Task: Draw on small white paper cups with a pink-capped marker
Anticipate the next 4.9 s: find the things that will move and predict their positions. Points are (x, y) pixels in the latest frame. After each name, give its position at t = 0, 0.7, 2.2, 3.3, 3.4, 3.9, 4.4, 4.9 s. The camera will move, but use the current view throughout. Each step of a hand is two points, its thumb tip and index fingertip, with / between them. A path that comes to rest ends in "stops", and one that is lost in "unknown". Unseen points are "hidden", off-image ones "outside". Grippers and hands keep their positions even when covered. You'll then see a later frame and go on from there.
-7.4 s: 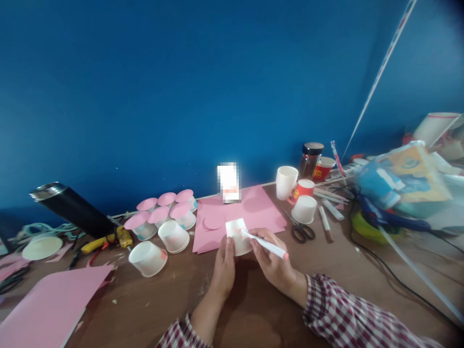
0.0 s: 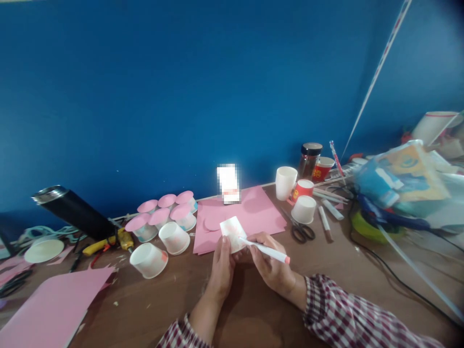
left hand: (228, 238)/(240, 237) (232, 236)/(237, 235) (240, 241)/(240, 233) stops

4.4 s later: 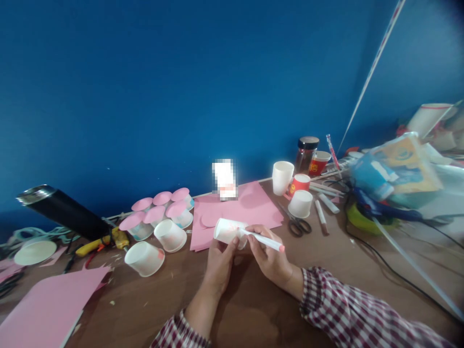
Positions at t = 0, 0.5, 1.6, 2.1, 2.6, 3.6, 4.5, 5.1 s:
small white paper cup: (231, 232) (231, 232) (231, 232) (230, 232) (230, 229) (229, 222) (230, 230) (234, 228)
left hand: (237, 236)/(237, 227) (237, 237)/(236, 228) (237, 237)/(236, 229) (238, 238)/(239, 231) (231, 235)/(230, 223) (237, 236)/(226, 220) (222, 233)/(219, 232) (225, 234)/(222, 232)
right hand: (251, 237)/(246, 234) (251, 236)/(246, 233) (252, 235)/(247, 233) (250, 238)/(245, 235) (254, 225)/(251, 218) (248, 234)/(245, 225) (254, 231)/(252, 225) (249, 230)/(248, 220)

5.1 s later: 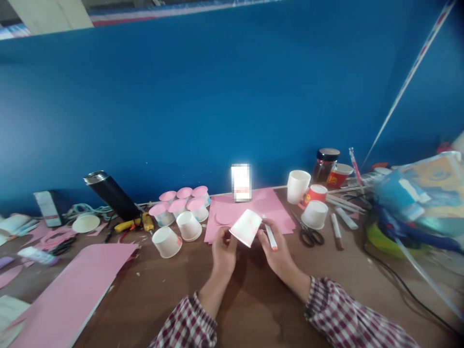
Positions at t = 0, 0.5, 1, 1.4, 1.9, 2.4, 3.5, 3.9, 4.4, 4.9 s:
small white paper cup: (246, 227) (241, 223) (247, 225) (252, 220) (248, 225) (170, 216) (165, 232) (167, 235) (168, 230) (168, 230)
left hand: (238, 232)/(234, 230) (232, 231)/(229, 232) (238, 236)/(237, 236) (246, 236)/(237, 222) (248, 242)/(238, 220) (186, 232)/(152, 225) (186, 242)/(148, 238) (182, 240)/(142, 239) (165, 242)/(141, 233) (240, 240)/(227, 220)
right hand: (260, 231)/(260, 221) (256, 234)/(255, 223) (254, 237)/(254, 222) (257, 234)/(262, 217) (254, 239)/(258, 221) (258, 234)/(261, 216) (255, 236)/(257, 220) (255, 236)/(256, 220) (254, 237)/(255, 222) (261, 231)/(257, 223)

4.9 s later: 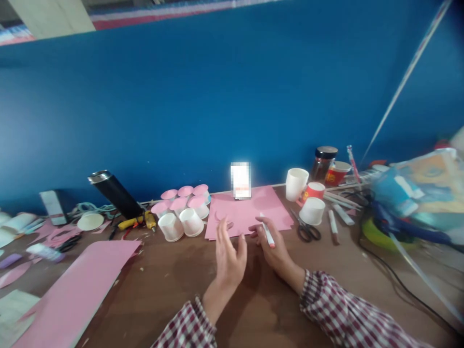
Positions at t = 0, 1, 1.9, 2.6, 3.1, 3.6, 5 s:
white marker with pink cap: (268, 233) (326, 208) (287, 222) (273, 228) (268, 233) (276, 227) (272, 228)
small white paper cup: (312, 212) (309, 211) (262, 225) (252, 234) (250, 242) (255, 233) (254, 232)
left hand: (239, 235)/(227, 216) (252, 244)/(243, 223) (247, 236)/(241, 226) (237, 230)/(236, 224) (234, 229)/(235, 225) (242, 232)/(246, 240) (241, 232)/(246, 236)
right hand: (260, 227)/(256, 220) (307, 205)/(326, 192) (269, 225)/(281, 207) (259, 233)/(265, 215) (253, 245)/(257, 222) (261, 230)/(268, 213) (258, 236)/(263, 218)

